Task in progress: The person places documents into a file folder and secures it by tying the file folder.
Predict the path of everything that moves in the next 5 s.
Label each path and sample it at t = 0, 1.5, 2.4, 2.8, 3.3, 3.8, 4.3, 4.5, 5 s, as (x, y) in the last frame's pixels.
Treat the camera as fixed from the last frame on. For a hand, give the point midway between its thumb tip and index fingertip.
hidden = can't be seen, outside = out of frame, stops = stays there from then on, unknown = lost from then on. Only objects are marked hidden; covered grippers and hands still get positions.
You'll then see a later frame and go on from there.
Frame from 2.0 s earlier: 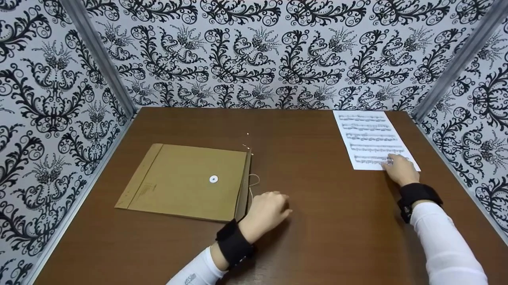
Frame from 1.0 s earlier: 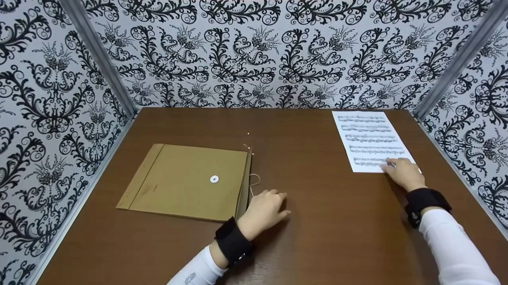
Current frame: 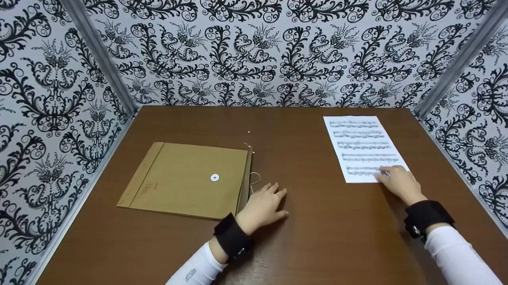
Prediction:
white sheet of music: (364, 147) (343, 167) (321, 180) (314, 184) (310, 187) stops
right hand: (380, 174) (360, 199) (340, 215) (333, 221) (328, 226) (328, 229) (340, 205) (343, 196) (343, 186)

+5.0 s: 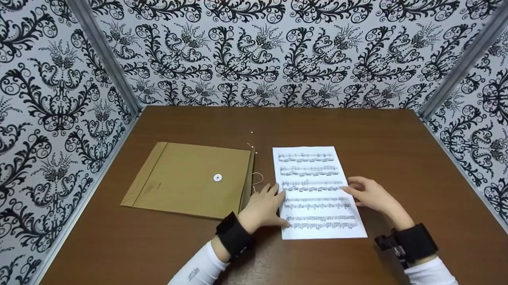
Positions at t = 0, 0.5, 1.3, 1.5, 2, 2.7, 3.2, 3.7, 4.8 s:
white sheet of music: (314, 189) (314, 187) (306, 183) (304, 183) (303, 182) (303, 180) (308, 176) (307, 171) (296, 164)
left hand: (288, 210) (288, 210) (288, 210) (289, 210) (288, 210) (287, 209) (289, 205) (289, 189) (281, 173)
right hand: (346, 187) (345, 184) (316, 180) (310, 180) (303, 181) (305, 179) (309, 174) (311, 170) (311, 169)

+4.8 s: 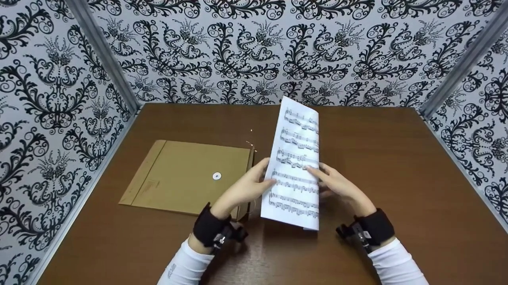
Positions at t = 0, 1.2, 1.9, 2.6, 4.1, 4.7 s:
white sheet of music: (295, 162) (291, 164) (297, 156) (313, 148) (290, 179) (286, 186)
left hand: (281, 172) (264, 166) (264, 166) (273, 169) (252, 174) (247, 178)
right hand: (310, 168) (320, 163) (325, 159) (339, 152) (336, 157) (333, 162)

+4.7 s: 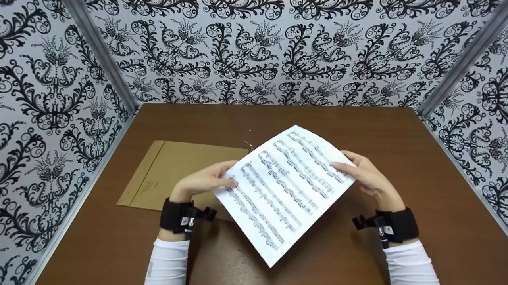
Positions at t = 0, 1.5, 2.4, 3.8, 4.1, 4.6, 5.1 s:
white sheet of music: (285, 187) (296, 155) (285, 163) (288, 176) (288, 178) (285, 180) (283, 182)
left hand: (246, 178) (258, 160) (247, 158) (251, 168) (248, 170) (233, 171) (233, 174)
right hand: (332, 162) (347, 150) (338, 159) (326, 172) (324, 173) (317, 175) (314, 177)

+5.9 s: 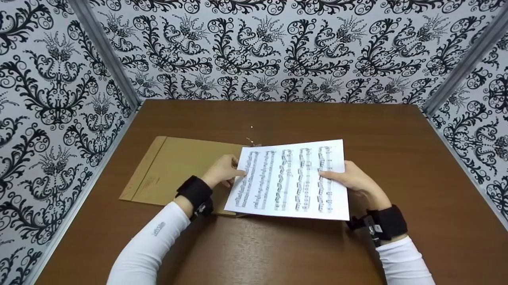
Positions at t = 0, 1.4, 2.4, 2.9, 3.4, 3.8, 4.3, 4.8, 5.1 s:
white sheet of music: (291, 180) (299, 182) (295, 180) (294, 178) (288, 178) (283, 179) (277, 178) (271, 178) (267, 177)
right hand: (321, 174) (329, 174) (323, 177) (322, 177) (314, 178) (306, 177) (296, 175) (284, 172) (277, 169)

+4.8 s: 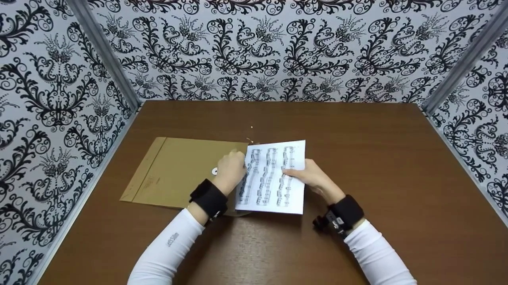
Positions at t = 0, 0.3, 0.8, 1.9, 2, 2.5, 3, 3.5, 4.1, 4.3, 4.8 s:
white sheet of music: (271, 177) (268, 177) (264, 175) (260, 173) (260, 173) (258, 172) (259, 175) (259, 175) (253, 175) stops
right hand: (284, 171) (278, 169) (270, 167) (259, 163) (259, 163) (264, 164) (264, 170) (263, 173) (254, 171) stops

